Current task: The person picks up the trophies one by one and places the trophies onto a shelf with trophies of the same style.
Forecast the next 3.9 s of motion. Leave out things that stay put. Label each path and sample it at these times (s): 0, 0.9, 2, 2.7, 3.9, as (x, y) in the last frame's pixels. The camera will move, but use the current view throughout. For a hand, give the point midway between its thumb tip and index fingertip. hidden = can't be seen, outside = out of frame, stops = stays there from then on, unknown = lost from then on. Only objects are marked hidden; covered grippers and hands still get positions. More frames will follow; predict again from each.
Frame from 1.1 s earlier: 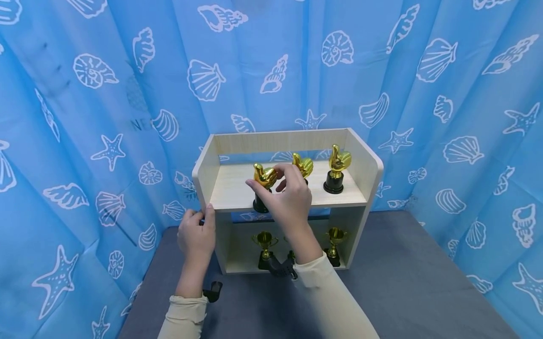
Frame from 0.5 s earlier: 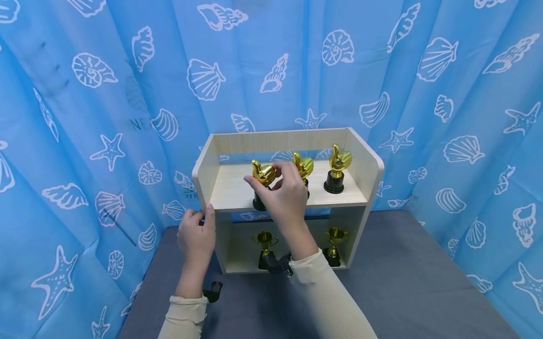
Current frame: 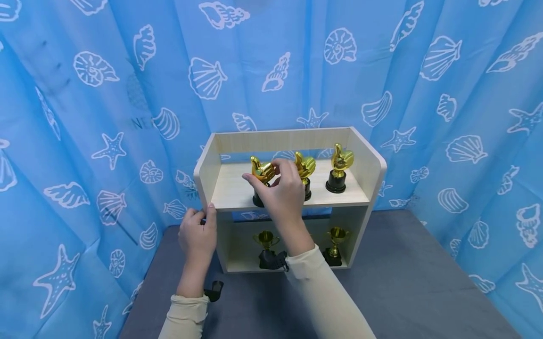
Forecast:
right hand: (262, 171) (260, 170) (259, 172) (259, 170) (271, 185)

